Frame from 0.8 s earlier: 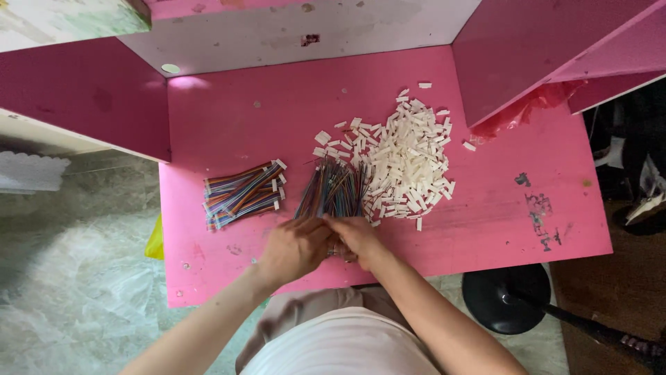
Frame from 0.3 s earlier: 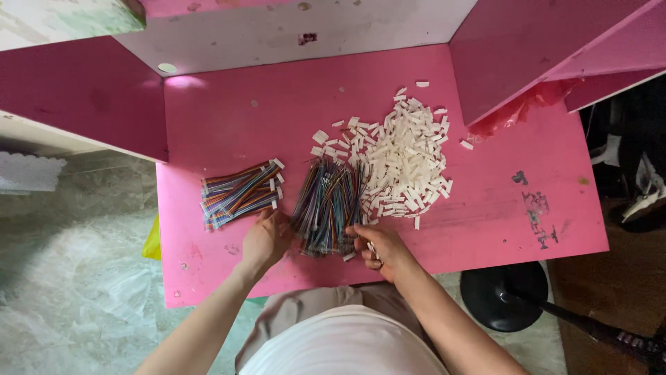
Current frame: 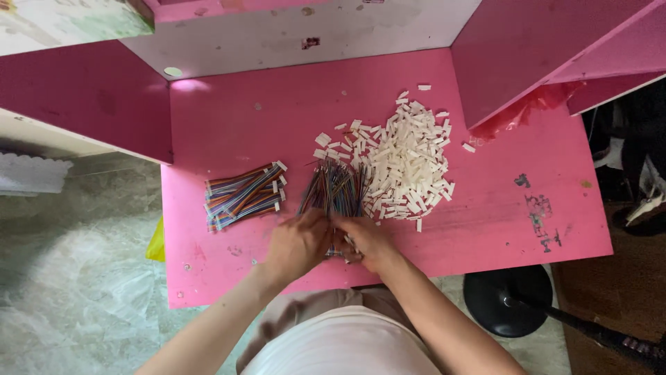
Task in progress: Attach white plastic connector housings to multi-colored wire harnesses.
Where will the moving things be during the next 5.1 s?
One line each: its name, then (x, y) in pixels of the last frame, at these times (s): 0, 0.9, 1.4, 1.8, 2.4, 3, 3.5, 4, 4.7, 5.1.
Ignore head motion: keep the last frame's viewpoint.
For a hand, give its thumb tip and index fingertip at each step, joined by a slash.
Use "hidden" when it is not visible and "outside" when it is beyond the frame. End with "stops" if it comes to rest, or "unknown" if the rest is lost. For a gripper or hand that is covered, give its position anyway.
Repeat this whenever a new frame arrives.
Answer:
multi-colored ribbon wire harness: hidden (368, 193) (362, 210) (363, 242) (353, 273) (352, 268) (345, 268) (345, 268) (355, 259) (347, 269)
handful of white connector housings: (351, 244) (383, 256) (408, 265) (413, 283) (415, 267) (416, 249) (418, 253) (417, 258) stops
left hand: (324, 232)/(324, 227) (371, 228)/(383, 233) (360, 195)/(376, 192) (377, 207)/(388, 208) (394, 245)/(398, 254) (391, 240)/(399, 249) (390, 242)/(397, 247) (386, 239)/(391, 249) (383, 243)/(384, 248) (386, 236)/(395, 246)
right hand: (334, 215)/(337, 230) (380, 251)/(376, 256) (378, 264)/(379, 277) (385, 285)/(376, 285) (406, 217)/(391, 216) (416, 213)/(407, 220) (413, 210)/(392, 218) (408, 216)/(401, 231) (403, 224)/(395, 220) (405, 214)/(394, 217)

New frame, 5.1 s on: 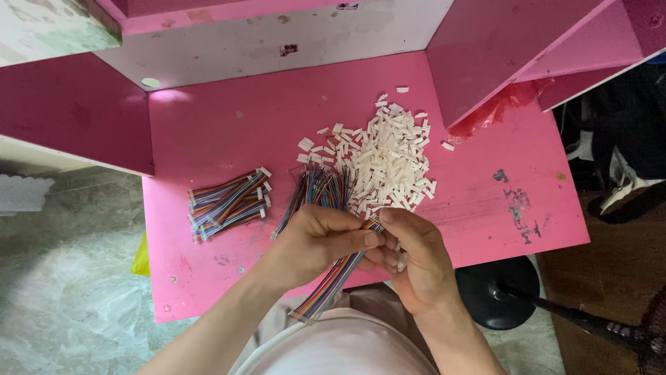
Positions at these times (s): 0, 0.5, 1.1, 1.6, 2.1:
multi-colored ribbon wire harness: (337, 274) (336, 274) (335, 279) (331, 284) (329, 256)
left hand: (372, 239)/(382, 248) (370, 243)/(377, 251) (369, 245)/(375, 252) (367, 245)/(372, 252) (355, 227)/(366, 229)
right hand: (392, 217)/(381, 220) (390, 219)/(388, 232) (381, 221)/(371, 230) (378, 220)/(362, 222) (396, 230)/(375, 205)

